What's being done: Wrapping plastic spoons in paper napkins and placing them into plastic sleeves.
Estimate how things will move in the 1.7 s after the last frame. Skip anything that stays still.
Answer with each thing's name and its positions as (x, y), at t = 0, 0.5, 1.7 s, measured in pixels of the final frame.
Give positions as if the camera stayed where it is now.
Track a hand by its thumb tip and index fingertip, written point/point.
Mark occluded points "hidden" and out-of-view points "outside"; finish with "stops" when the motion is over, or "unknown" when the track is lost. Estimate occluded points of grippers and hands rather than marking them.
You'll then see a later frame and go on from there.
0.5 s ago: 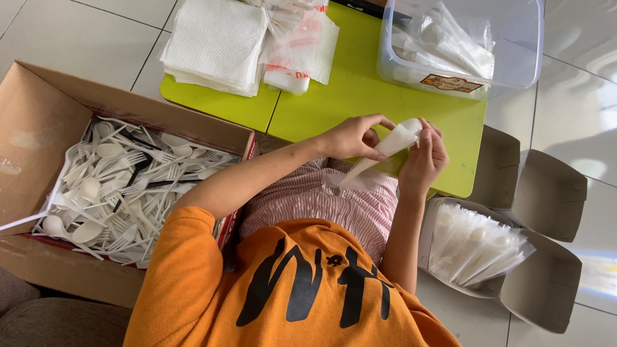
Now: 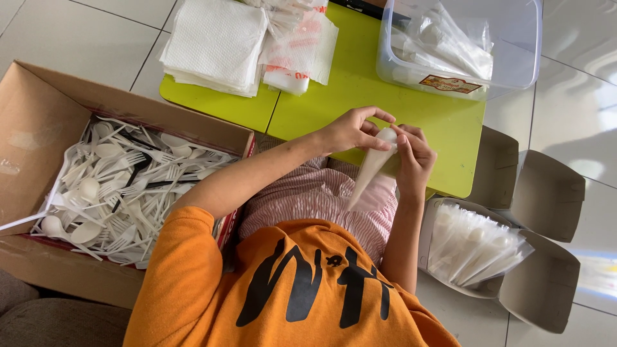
napkin-wrapped spoon in a clear plastic sleeve: (373, 162) (372, 162) (369, 130)
left hand: (390, 149)/(393, 121) (387, 138)/(391, 115) (370, 80)/(370, 85)
right hand: (399, 137)/(394, 125) (399, 143)/(384, 134) (376, 139)/(377, 143)

